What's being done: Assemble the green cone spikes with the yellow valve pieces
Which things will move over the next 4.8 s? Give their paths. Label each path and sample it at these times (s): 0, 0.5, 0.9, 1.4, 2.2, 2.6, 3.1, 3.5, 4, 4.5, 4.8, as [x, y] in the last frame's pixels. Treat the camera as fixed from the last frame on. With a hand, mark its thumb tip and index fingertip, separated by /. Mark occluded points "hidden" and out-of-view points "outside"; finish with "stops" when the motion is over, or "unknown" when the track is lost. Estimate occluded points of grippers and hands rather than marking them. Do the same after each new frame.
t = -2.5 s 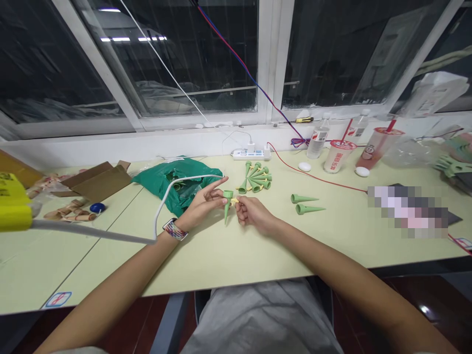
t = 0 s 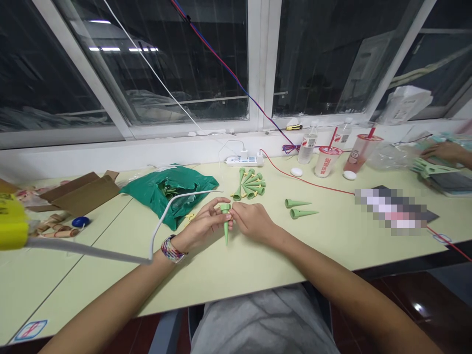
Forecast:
green cone spike: [226, 220] [226, 209] [228, 211] [229, 214] [229, 202] [233, 205] [233, 202] [230, 192] [229, 185] [232, 189] [233, 189]
left hand: [231, 216]/[231, 203] [234, 216]/[227, 203] [233, 211]/[229, 212] [232, 211]/[232, 212] [232, 207]/[234, 210] [230, 210]/[237, 204] [229, 201]/[234, 198] [225, 199]/[228, 194] [225, 190]/[227, 189] [227, 190]/[229, 191] [228, 191]/[230, 193]

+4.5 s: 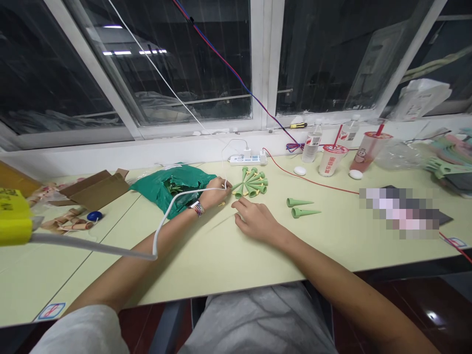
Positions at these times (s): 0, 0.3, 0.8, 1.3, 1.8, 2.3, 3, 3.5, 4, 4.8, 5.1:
green cone spike: [303, 212] [303, 212] [303, 212] [303, 212] [301, 213] [243, 199] [199, 200] [184, 192] [197, 201] [227, 213] [226, 209]
yellow valve piece: hidden hidden hidden hidden hidden hidden hidden [201, 215] [231, 211] [228, 204] [227, 202]
left hand: [230, 188]/[232, 190] [231, 189]/[232, 191] [232, 189]/[233, 191] [231, 187]/[232, 187] [222, 190]/[227, 189] [234, 198]/[238, 200] [200, 188]/[203, 182] [186, 179]/[191, 177] [200, 188]/[206, 183] [225, 210]/[225, 204] [226, 210]/[225, 205]
right hand: [238, 214]/[234, 210] [238, 215]/[235, 212] [238, 215]/[236, 215] [249, 205]/[245, 204] [305, 217]/[296, 210] [244, 206]/[244, 198] [214, 218]/[209, 218] [204, 217]/[203, 217] [231, 216]/[229, 212] [226, 207]/[231, 199] [229, 204]/[230, 203]

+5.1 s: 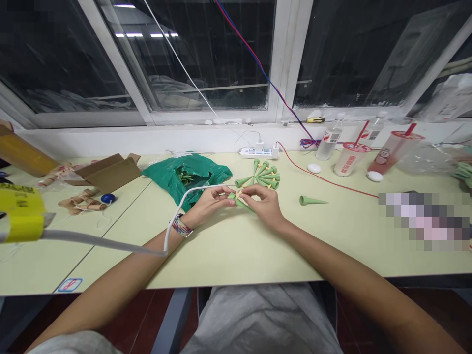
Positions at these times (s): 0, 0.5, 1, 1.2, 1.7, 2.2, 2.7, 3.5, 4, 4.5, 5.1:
green cone spike: [238, 201] [240, 201] [241, 200] [241, 195] [242, 196] [243, 197] [242, 197] [208, 179] [202, 178] [229, 200] [236, 210]
yellow valve piece: [238, 194] [239, 194] [240, 191] [243, 188] [244, 188] [244, 189] [244, 189] [214, 175] [208, 174] [235, 196] [241, 207]
left hand: [237, 202]/[235, 197] [238, 202]/[235, 196] [237, 197]/[237, 191] [239, 198]/[240, 187] [242, 196]/[238, 196] [242, 197]/[238, 199] [240, 196]/[236, 196] [211, 175]/[207, 177] [206, 174]/[201, 176] [233, 196]/[232, 188] [243, 204]/[238, 200]
right hand: [241, 196]/[241, 195] [242, 198]/[243, 199] [243, 195]/[244, 197] [245, 190]/[247, 188] [245, 189]/[244, 188] [246, 192]/[245, 190] [244, 191]/[244, 189] [216, 222]/[208, 218] [219, 222]/[213, 226] [254, 208]/[251, 207] [249, 204]/[248, 206]

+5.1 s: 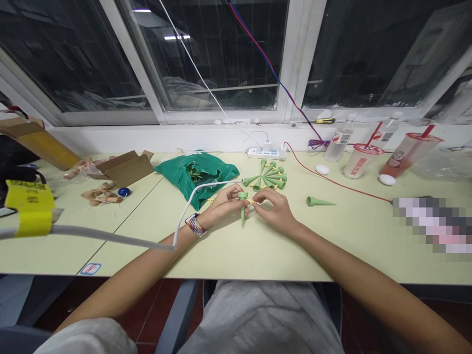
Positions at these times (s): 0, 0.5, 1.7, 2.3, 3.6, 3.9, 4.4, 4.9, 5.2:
right hand: [256, 202]/[255, 204] [253, 198]/[254, 196] [252, 199]/[253, 201] [252, 202]/[254, 205] [252, 202]/[254, 202] [255, 205]/[250, 209] [253, 197]/[254, 208] [252, 198]/[256, 210] [251, 202]/[256, 213]

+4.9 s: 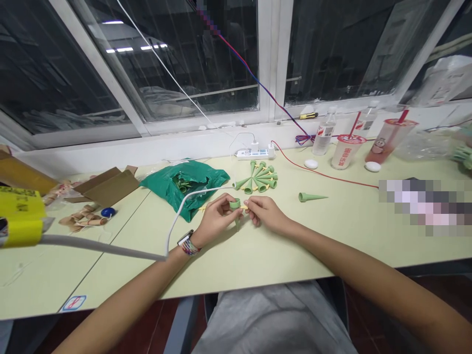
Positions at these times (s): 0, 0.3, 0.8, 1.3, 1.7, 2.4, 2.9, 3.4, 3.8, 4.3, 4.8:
green cone spike: [236, 210] [237, 213] [236, 216] [235, 220] [236, 212] [233, 212] [235, 217] [237, 214] [238, 215] [235, 215] [238, 209]
left hand: [244, 210]/[236, 208] [243, 212]/[237, 210] [242, 215]/[236, 211] [243, 214]/[237, 210] [242, 216]/[236, 214] [242, 213]/[235, 212] [241, 214]/[235, 212] [239, 209]/[236, 207] [242, 214]/[238, 209] [246, 217]/[235, 207] [244, 212]/[238, 198]
right hand: [244, 203]/[250, 215] [244, 207]/[250, 218] [243, 208]/[249, 220] [242, 214]/[246, 217] [243, 202]/[251, 216] [241, 203]/[249, 216] [242, 213]/[245, 219] [246, 208]/[249, 216] [245, 212]/[247, 216] [244, 206]/[251, 218] [244, 200]/[253, 211]

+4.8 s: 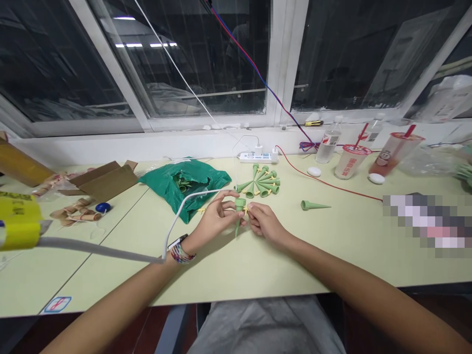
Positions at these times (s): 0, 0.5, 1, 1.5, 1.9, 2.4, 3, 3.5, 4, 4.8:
green cone spike: [239, 213] [240, 216] [239, 206] [235, 206] [247, 191] [241, 180] [243, 184] [242, 183] [240, 183] [237, 183]
green cone spike: [312, 206] [312, 206] [312, 206] [312, 206] [312, 206] hidden hidden hidden hidden [285, 199]
left hand: [246, 217]/[240, 202] [244, 215]/[238, 211] [242, 213]/[243, 200] [243, 214]/[236, 204] [238, 208]/[233, 186] [236, 210]/[238, 187] [240, 217]/[246, 198] [241, 221]/[249, 205] [242, 223]/[250, 211] [246, 218]/[250, 209]
right hand: [246, 204]/[254, 217] [249, 212]/[254, 222] [243, 214]/[250, 219] [239, 216]/[243, 215] [252, 190]/[249, 189] [247, 181]/[244, 181] [251, 179]/[245, 181] [252, 181]/[249, 183] [251, 177]/[248, 179] [283, 205]/[280, 199]

